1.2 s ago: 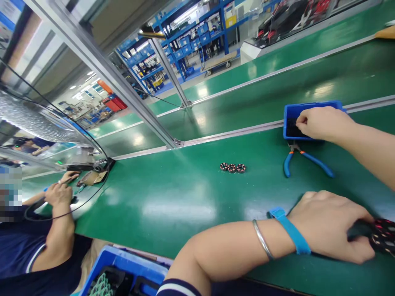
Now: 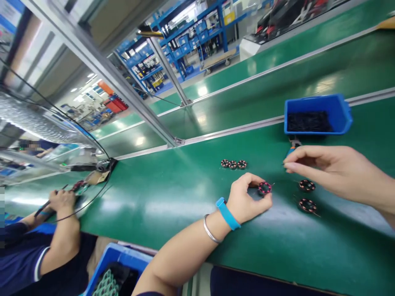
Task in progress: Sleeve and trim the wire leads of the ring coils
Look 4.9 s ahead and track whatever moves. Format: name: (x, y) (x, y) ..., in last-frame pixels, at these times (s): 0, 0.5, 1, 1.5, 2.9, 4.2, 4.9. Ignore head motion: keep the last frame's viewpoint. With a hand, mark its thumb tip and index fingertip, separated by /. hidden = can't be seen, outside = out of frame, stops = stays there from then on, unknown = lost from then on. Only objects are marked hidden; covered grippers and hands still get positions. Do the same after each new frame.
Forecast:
red-wound ring coil: (265, 188) (268, 187) (267, 187) (269, 187) (264, 181) (240, 162) (240, 162)
copper-wound ring coil: (307, 186) (307, 186) (307, 186) (307, 186) (307, 186) (268, 199) (267, 196)
left hand: (271, 195)/(264, 186) (277, 199)/(271, 187) (278, 199)/(272, 187) (281, 200)/(272, 187) (269, 184)/(265, 177) (280, 205)/(270, 198) (272, 200)/(271, 194)
right hand: (286, 170)/(287, 171) (279, 180)/(279, 188) (278, 180)/(280, 188) (279, 185)/(272, 181) (291, 164)/(282, 149) (279, 197)/(286, 204) (282, 192)/(281, 198)

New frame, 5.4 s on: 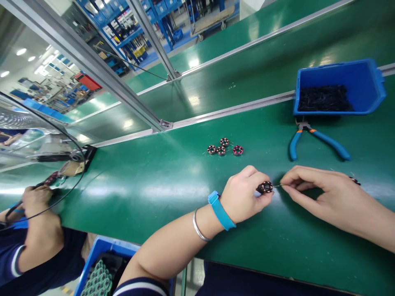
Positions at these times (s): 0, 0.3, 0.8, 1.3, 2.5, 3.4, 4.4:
left hand: (271, 191)/(270, 186) (271, 191)/(270, 186) (272, 193)/(270, 186) (270, 192)/(271, 186) (272, 192)/(273, 185) (272, 193)/(273, 186) (289, 200)/(275, 184)
right hand: (284, 185)/(284, 192) (285, 186)/(284, 194) (284, 186)/(284, 194) (283, 186)/(284, 194) (282, 188)/(285, 195) (282, 187)/(287, 195) (290, 191)/(284, 194)

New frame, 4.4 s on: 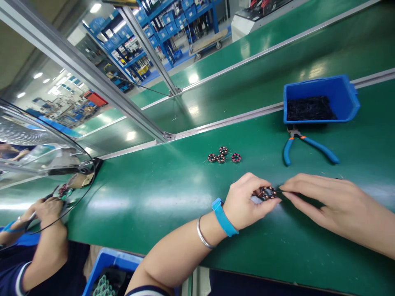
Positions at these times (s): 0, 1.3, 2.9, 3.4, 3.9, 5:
copper-wound ring coil: (267, 193) hidden (239, 170) stops
copper-wound ring coil: (343, 183) (343, 183) (272, 190) (271, 189) (271, 190) (275, 194)
left hand: (287, 204)/(273, 189) (297, 195)/(290, 168) (283, 199)/(272, 191) (282, 198)/(273, 189) (283, 197)/(272, 189) (290, 203)/(277, 198)
right hand: (285, 194)/(280, 198) (300, 108)/(302, 105) unknown

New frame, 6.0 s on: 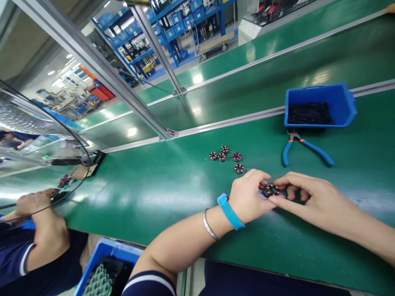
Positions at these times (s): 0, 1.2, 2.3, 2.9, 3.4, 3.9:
copper-wound ring coil: (271, 191) (268, 186) (263, 181) (272, 187) (276, 191) (273, 190)
left hand: (280, 198)/(271, 182) (282, 195)/(261, 161) (276, 187)/(258, 159) (302, 204)/(274, 186) (309, 213)/(272, 193) (305, 214)/(272, 189)
right hand: (268, 196)/(271, 192) (282, 173)/(280, 179) (285, 168)/(287, 181) (273, 187)/(271, 191) (274, 177)/(273, 185) (286, 160)/(290, 149)

